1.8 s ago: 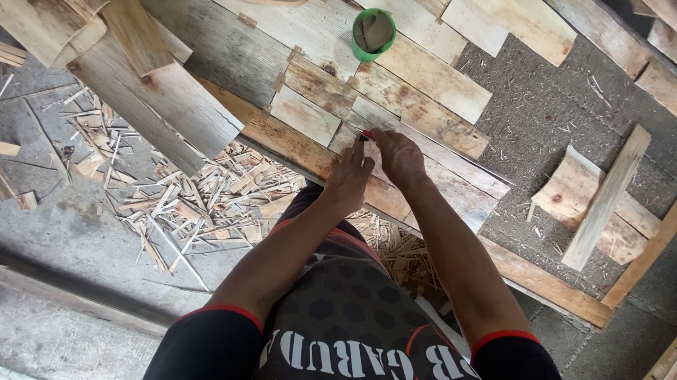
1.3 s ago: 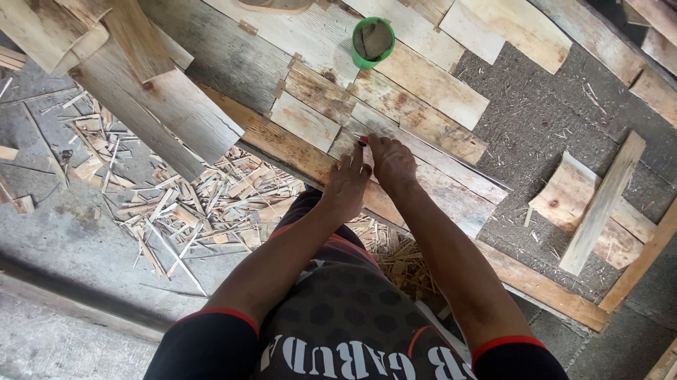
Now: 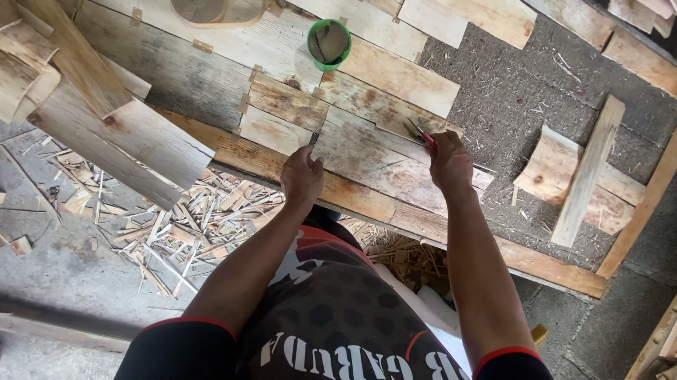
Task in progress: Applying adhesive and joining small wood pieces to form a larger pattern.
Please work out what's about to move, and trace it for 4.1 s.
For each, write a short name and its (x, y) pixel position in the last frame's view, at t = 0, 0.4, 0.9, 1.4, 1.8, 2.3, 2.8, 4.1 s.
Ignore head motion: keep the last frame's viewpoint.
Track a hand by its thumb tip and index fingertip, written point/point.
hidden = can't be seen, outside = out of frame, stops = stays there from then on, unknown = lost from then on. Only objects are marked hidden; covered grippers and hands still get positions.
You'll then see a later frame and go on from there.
red utility knife: (425, 137) (423, 139) (346, 147) (346, 148) (345, 148) (344, 149) (350, 145) (558, 80)
mottled wood veneer sheet: (397, 171) (398, 171) (407, 175) (406, 176) (405, 177) (405, 176) (412, 171) (500, 141)
left hand: (319, 158)/(310, 147) (322, 160)/(313, 154) (340, 186)/(332, 159) (340, 188)/(332, 160) (332, 171)/(323, 153) (318, 161)/(310, 142) (335, 156)/(316, 140) (531, 48)/(522, 36)
right hand: (427, 145)/(430, 138) (423, 144)/(426, 140) (366, 159)/(352, 142) (368, 160)/(353, 144) (366, 160)/(351, 143) (369, 158)/(349, 145) (374, 158)/(356, 139) (557, 99)/(568, 77)

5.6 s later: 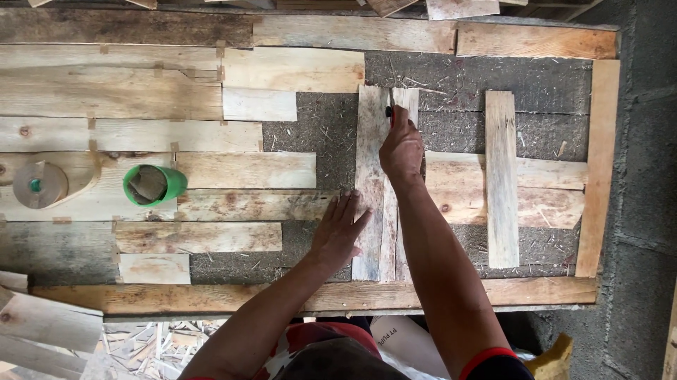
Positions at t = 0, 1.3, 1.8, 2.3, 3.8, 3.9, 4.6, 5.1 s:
red utility knife: (391, 111) (387, 115) (386, 124) (383, 140) (380, 173) (381, 173) (378, 200) (379, 215)
left hand: (361, 254)/(371, 206) (358, 250)/(370, 207) (358, 252)/(370, 209) (357, 250)/(369, 207) (352, 245)/(366, 207) stops
right hand: (401, 129)/(398, 108) (396, 131)/(387, 112) (394, 138)/(388, 121) (393, 162)/(388, 140) (393, 196)/(386, 171) (393, 196)/(387, 172) (393, 227)/(385, 198) (391, 237)/(385, 215)

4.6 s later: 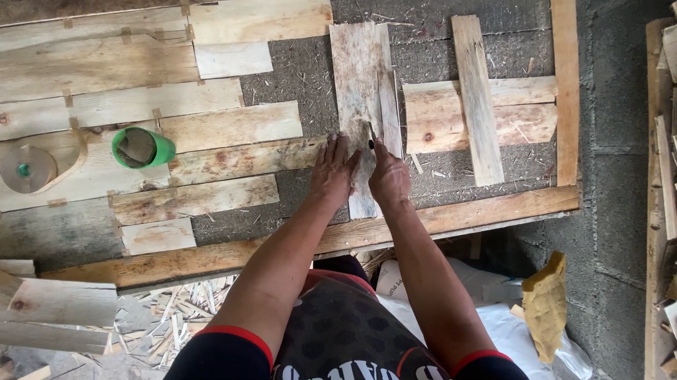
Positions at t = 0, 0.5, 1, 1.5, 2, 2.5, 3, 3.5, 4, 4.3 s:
red utility knife: (372, 142) (375, 158) (379, 179) (378, 191) (381, 213) (381, 229) (381, 232) (383, 234) (415, 189) (403, 180)
left hand: (352, 190)/(362, 146) (351, 190)/(361, 147) (350, 186)/(362, 145) (340, 174)/(373, 147) (342, 171)/(373, 149) (342, 172)/(372, 150) (339, 172)/(372, 149) stops
right hand: (390, 167)/(379, 140) (391, 177)/(381, 158) (394, 198)/(386, 179) (392, 210)/(383, 191) (396, 242)/(388, 212) (394, 254)/(388, 228) (394, 250)/(388, 232) (396, 249)/(389, 233) (398, 201)/(415, 193) (388, 192)/(400, 192)

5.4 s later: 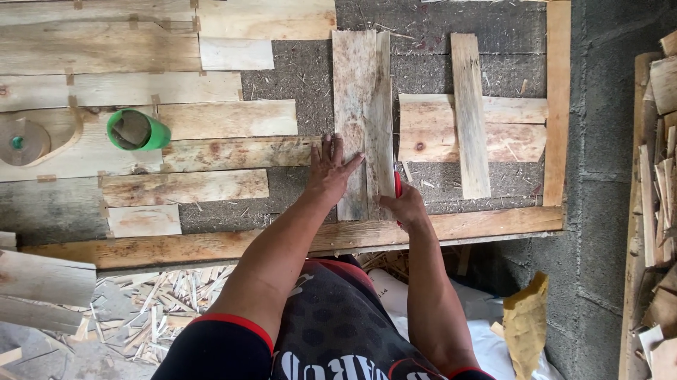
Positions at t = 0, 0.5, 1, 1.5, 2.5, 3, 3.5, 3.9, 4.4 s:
red utility knife: (398, 183) (398, 180) (417, 171) (369, 74) (359, 55) (362, 98) (366, 121) (367, 139) (382, 165)
right hand: (373, 200)/(384, 188) (375, 194)/(384, 187) (390, 184)/(417, 172) (371, 93)/(372, 67) (370, 72)/(365, 57) (374, 113)/(364, 94) (374, 135)/(367, 118) (377, 152)/(370, 138) (388, 176)/(390, 157)

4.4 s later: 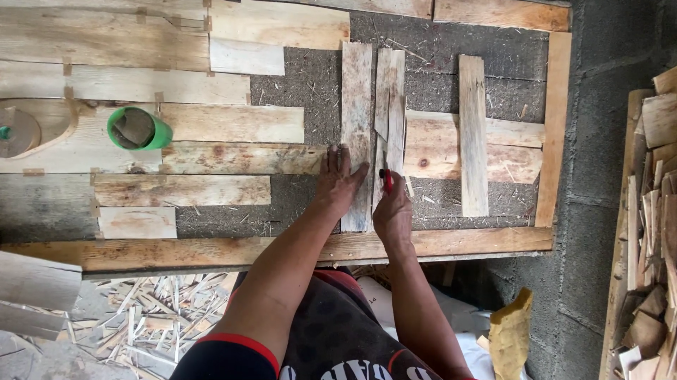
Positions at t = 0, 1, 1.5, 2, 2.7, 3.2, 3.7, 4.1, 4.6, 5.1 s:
red utility knife: (387, 179) (438, 187) (397, 203) (389, 204) (421, 205) (495, 177) (513, 169) (438, 196) (387, 205) (348, 233)
mottled wood veneer sheet: (357, 135) (358, 143) (356, 133) (354, 132) (350, 133) (360, 143) (373, 153) (298, 156) (236, 196) (215, 236)
split veneer offcut strip: (389, 132) (405, 132) (388, 126) (387, 118) (385, 125) (503, 83) (504, 101) stops
left hand: (340, 185)/(368, 160) (340, 189)/(361, 163) (360, 212)/(369, 206) (348, 214)/(369, 200) (355, 223)/(371, 198) (360, 197)/(347, 177) (370, 201)/(364, 201) (355, 198)/(350, 201) (304, 220)/(299, 222) (265, 256)/(261, 254)
right hand: (393, 190)/(396, 172) (420, 201)/(433, 194) (392, 212)/(405, 210) (383, 220)/(386, 221) (415, 217)/(413, 214) (478, 188)/(481, 182) (501, 178)/(503, 183) (425, 203)/(422, 198) (374, 205)/(369, 207) (334, 236)/(324, 225)

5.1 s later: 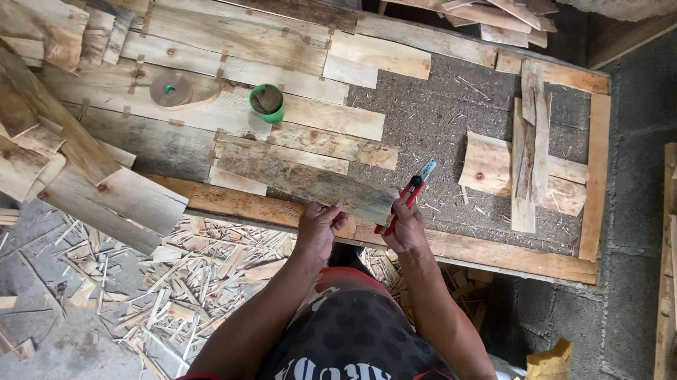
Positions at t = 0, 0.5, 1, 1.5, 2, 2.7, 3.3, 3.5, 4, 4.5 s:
red utility knife: (408, 195) (388, 201) (361, 197) (362, 204) (351, 196) (381, 221) (379, 226) (377, 228) (401, 238) (453, 243)
mottled wood veneer sheet: (305, 180) (251, 191) (265, 184) (214, 197) (264, 184) (241, 159) (253, 172) (251, 178) (285, 236) (334, 231)
left hand: (339, 204)/(334, 204) (314, 212)/(306, 214) (308, 212)/(310, 201) (294, 202)/(293, 208) (314, 212)/(318, 212) (324, 211)/(319, 219) (249, 201)/(250, 199) (249, 206)/(250, 205) (179, 218)/(172, 214) (234, 216)/(242, 213)
right hand: (397, 195)/(388, 189) (367, 207)/(364, 203) (345, 211)/(341, 207) (344, 213)/(344, 213) (334, 219)/(331, 225) (358, 226)/(364, 227) (360, 235)/(365, 233) (358, 239)/(363, 238) (381, 250)/(383, 249) (433, 237)/(432, 236)

